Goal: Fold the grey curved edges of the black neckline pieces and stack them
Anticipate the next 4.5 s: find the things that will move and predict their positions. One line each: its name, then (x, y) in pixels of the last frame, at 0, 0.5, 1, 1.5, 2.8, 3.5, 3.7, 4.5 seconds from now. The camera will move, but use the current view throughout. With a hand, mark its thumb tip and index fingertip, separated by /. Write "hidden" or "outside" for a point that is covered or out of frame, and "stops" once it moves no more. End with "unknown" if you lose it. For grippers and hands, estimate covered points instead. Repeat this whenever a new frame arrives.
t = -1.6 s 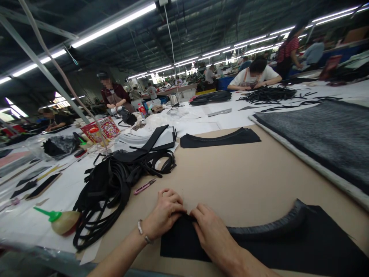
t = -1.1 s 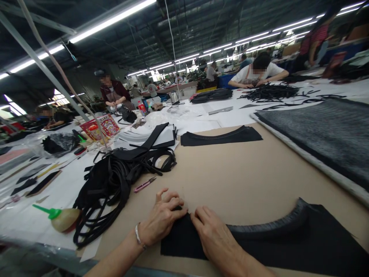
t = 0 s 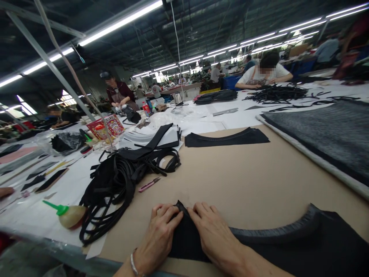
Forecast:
black neckline fabric piece: (265, 249) (264, 248) (264, 246) (263, 245) (260, 247) (276, 252) (271, 246) (264, 247)
left hand: (173, 222)/(188, 212) (171, 223)/(187, 211) (171, 225)/(187, 211) (170, 228)/(184, 212) (172, 231)/(185, 219) (185, 220)/(192, 211) (202, 226)/(212, 222) (201, 229)/(216, 232)
right hand: (201, 225)/(188, 213) (198, 222)/(183, 213) (197, 217)/(182, 209) (190, 218)/(179, 207) (180, 224)/(174, 209) (214, 233)/(211, 224) (219, 232)/(214, 225) (229, 236)/(220, 234)

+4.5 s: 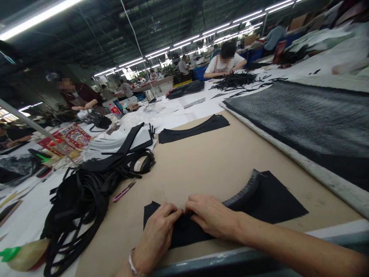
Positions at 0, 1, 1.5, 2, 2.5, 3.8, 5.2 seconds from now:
black neckline fabric piece: (222, 215) (222, 225) (221, 227) (223, 225) (225, 224) (221, 233) (224, 234)
left hand: (172, 219)/(186, 216) (175, 228)/(191, 213) (188, 229)/(201, 214) (191, 234)/(205, 214) (197, 235)/(211, 214) (204, 236)/(217, 216) (223, 235)/(226, 220)
right hand: (195, 216)/(188, 218) (211, 214)/(209, 222) (211, 215)/(208, 221) (219, 213)/(218, 221) (226, 212)/(223, 221) (227, 219)/(227, 224) (245, 227)/(240, 216)

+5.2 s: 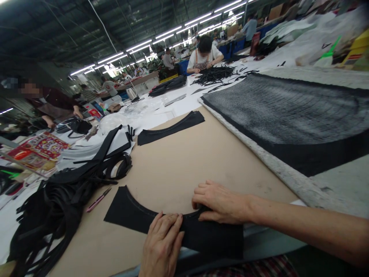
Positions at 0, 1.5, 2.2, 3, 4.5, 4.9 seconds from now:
black neckline fabric piece: (182, 230) (173, 228) (172, 228) (172, 228) stops
left hand: (181, 232)/(185, 217) (192, 221)/(203, 211) (197, 227)/(205, 213) (193, 235)/(206, 219) (193, 238)/(203, 217) (194, 237)/(203, 217)
right hand: (201, 221)/(198, 212) (211, 210)/(206, 214) (212, 210)/(215, 215) (215, 215)/(206, 211) (206, 210)/(211, 213) (204, 207)/(208, 212)

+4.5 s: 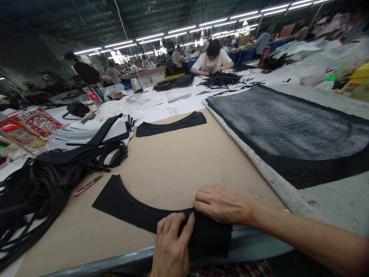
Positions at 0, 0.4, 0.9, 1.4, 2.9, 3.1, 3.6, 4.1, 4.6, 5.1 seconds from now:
left hand: (182, 233)/(195, 214) (183, 232)/(194, 214) (183, 231)/(195, 215) (191, 210)/(201, 206) (189, 213)/(193, 206) (188, 217)/(193, 206) (185, 221)/(192, 208) (186, 224)/(195, 208) (185, 226)/(194, 208) (186, 223)/(196, 207)
right hand: (199, 207)/(203, 211) (197, 205)/(200, 209) (202, 211)/(195, 205) (209, 207)/(201, 207) (204, 209)/(197, 208) (204, 208)/(198, 210) (203, 209)/(197, 208) (203, 208)/(199, 210) (203, 208)/(200, 210) (204, 209)/(206, 214)

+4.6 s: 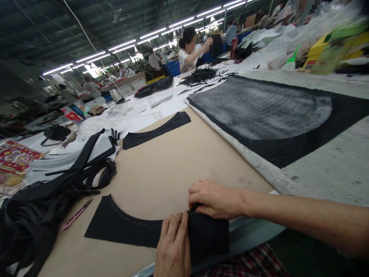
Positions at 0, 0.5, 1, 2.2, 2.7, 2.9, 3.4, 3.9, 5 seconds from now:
left hand: (183, 232)/(188, 212) (183, 229)/(191, 210) (181, 223)/(188, 206) (183, 227)/(196, 207) (190, 217)/(198, 202) (193, 215)/(200, 202) (199, 213)/(206, 200) (203, 218)/(210, 201) (204, 219)/(210, 200)
right hand: (197, 209)/(194, 213) (197, 211)/(201, 214) (198, 212)/(202, 214) (206, 209)/(207, 210) (207, 209)/(205, 203) (210, 208)/(205, 201) (213, 202)/(212, 201) (218, 200)/(215, 202) (229, 208)/(212, 200)

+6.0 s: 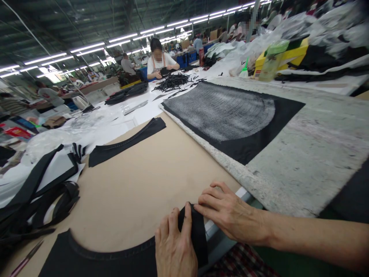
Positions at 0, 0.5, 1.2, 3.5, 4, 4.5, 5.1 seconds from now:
black neckline fabric piece: (128, 263) (118, 273) (117, 273) (113, 157) (123, 139) (129, 140) (129, 140)
left hand: (178, 229)/(188, 205) (169, 230)/(175, 211) (173, 243)/(181, 217) (78, 170)/(78, 172) (90, 156)/(80, 157) (173, 158)/(177, 152) (206, 152)/(215, 138)
right hand: (208, 214)/(195, 210) (207, 214)/(193, 211) (202, 216)/(184, 210) (159, 128)/(156, 130) (149, 119)/(149, 115) (241, 141)/(234, 138) (235, 141)/(232, 144)

